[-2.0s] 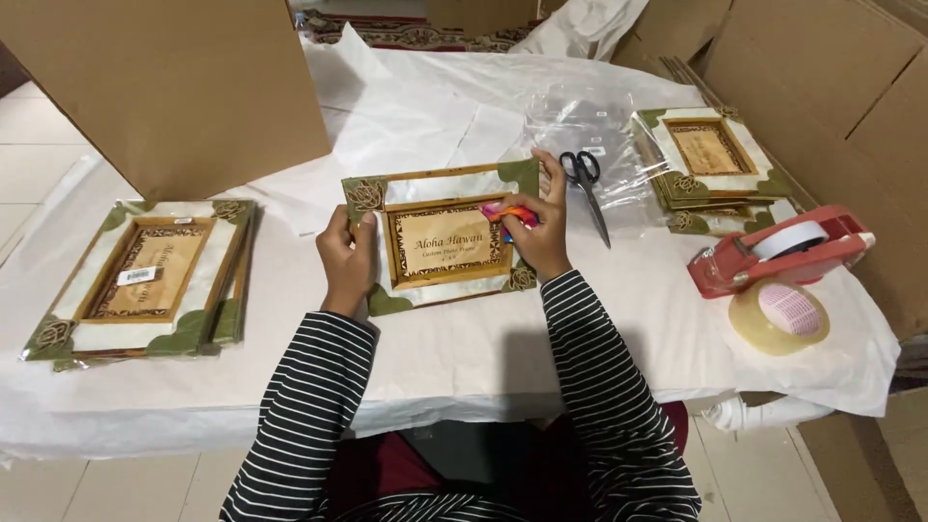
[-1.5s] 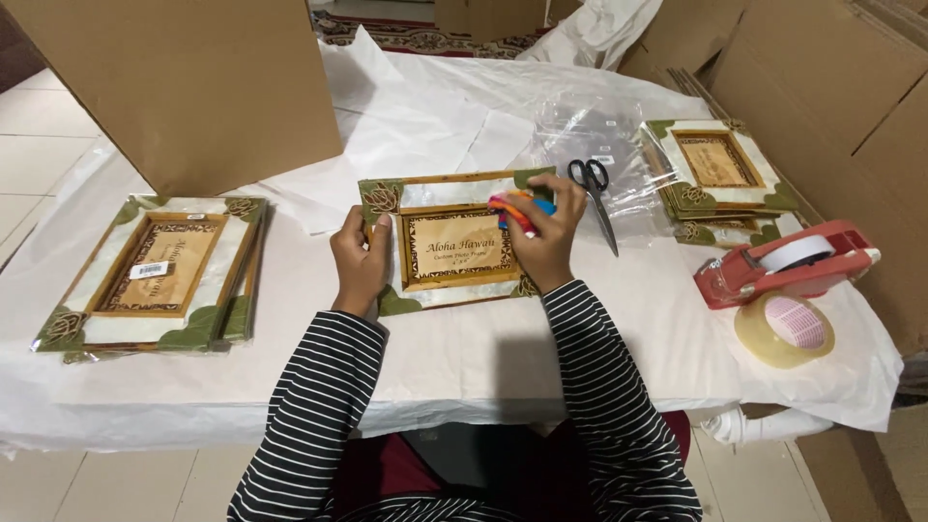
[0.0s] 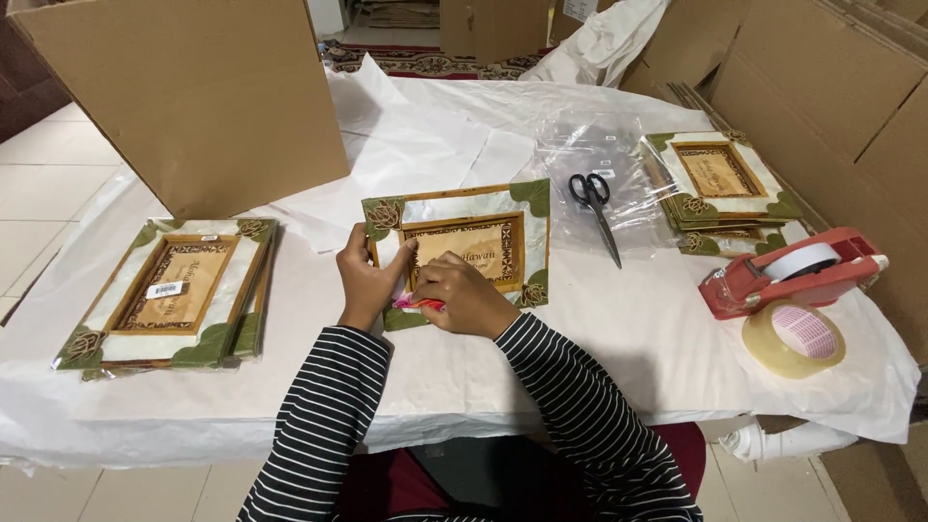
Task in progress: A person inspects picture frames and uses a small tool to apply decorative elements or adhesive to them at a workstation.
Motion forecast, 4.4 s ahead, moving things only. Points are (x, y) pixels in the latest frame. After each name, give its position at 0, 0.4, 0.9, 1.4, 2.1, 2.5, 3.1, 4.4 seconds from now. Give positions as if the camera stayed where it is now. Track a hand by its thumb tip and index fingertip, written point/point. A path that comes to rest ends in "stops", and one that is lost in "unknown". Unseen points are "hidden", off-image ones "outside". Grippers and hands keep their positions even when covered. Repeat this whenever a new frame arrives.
small multicolored cloth: (418, 303) (445, 299) (485, 290) (444, 310) (457, 327) stops
right hand: (423, 303)/(420, 304) (452, 297)/(452, 300) (487, 293)/(493, 295) (443, 310)/(423, 296) (453, 311)/(428, 293) (453, 310)/(426, 295) (448, 305)/(419, 288) (442, 305)/(414, 286)

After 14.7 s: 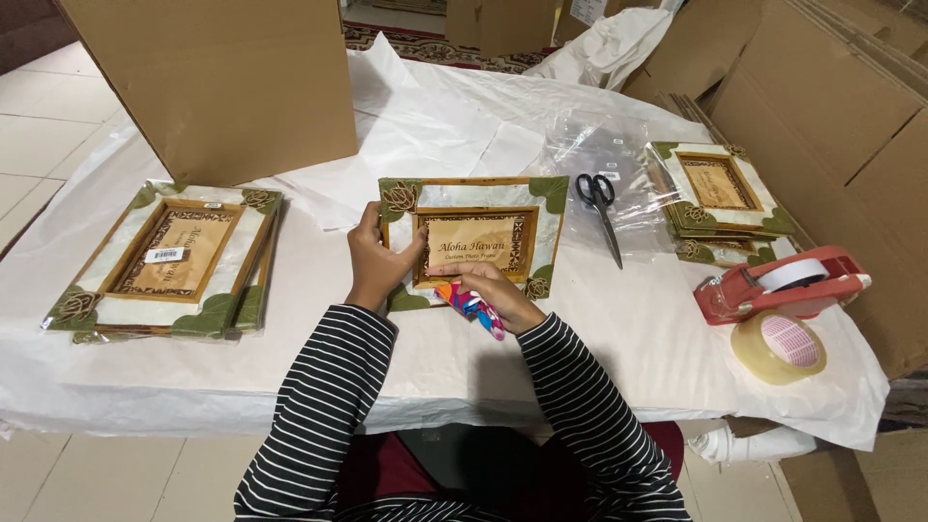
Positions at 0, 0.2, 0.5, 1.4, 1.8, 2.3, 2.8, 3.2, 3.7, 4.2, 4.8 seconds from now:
small multicolored cloth: (470, 306) (468, 308) (469, 308) (433, 281) (433, 283) (556, 213) (558, 200) (559, 183) (563, 189) (566, 189) (574, 184)
right hand: (457, 287)/(426, 265) (455, 290)/(422, 266) (456, 288)/(424, 265) (431, 278)/(428, 271) (435, 282)/(433, 277) (556, 211)/(559, 205) (557, 202)/(564, 168) (565, 177)/(565, 150) (561, 188)/(567, 166) (560, 190)/(588, 156) (560, 188)/(590, 155)

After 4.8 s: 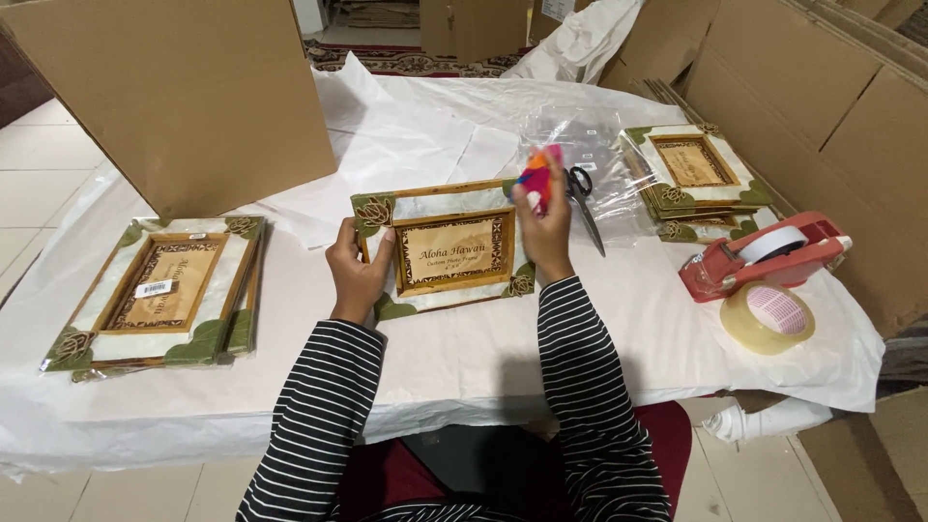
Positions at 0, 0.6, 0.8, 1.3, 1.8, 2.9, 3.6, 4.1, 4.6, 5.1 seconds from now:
small multicolored cloth: (538, 177) (544, 178) (537, 179) (561, 186) (550, 186) (537, 199) (537, 200) (536, 200) (559, 188) (546, 187)
right hand: (525, 183)/(550, 148) (522, 185)/(548, 152) (515, 186)/(536, 155) (558, 174)/(566, 155) (549, 181)/(545, 169) (530, 186)/(528, 200) (534, 186)/(531, 203) (522, 189)/(521, 200) (559, 179)/(558, 161) (551, 179)/(545, 162)

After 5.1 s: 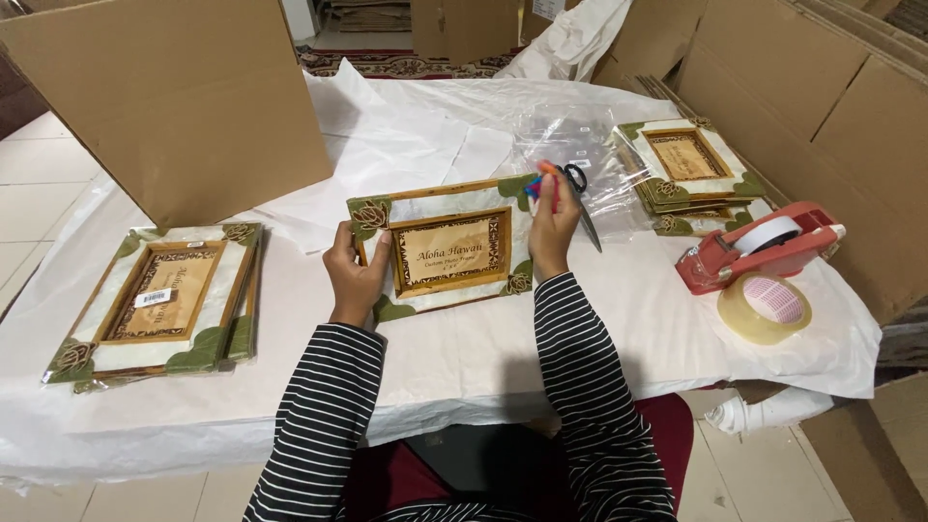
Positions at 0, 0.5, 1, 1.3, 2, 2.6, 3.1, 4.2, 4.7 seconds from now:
small multicolored cloth: (541, 186) (535, 185) (573, 186) (571, 191) (554, 199) (516, 191) (489, 201) (444, 213) (427, 215)
right hand: (546, 178)/(539, 161) (523, 184)/(525, 169) (541, 198)/(596, 165) (564, 198)/(578, 157) (557, 206)/(561, 164) (512, 199)/(506, 191) (492, 209)/(482, 201) (452, 229)/(438, 219) (436, 230)/(423, 223)

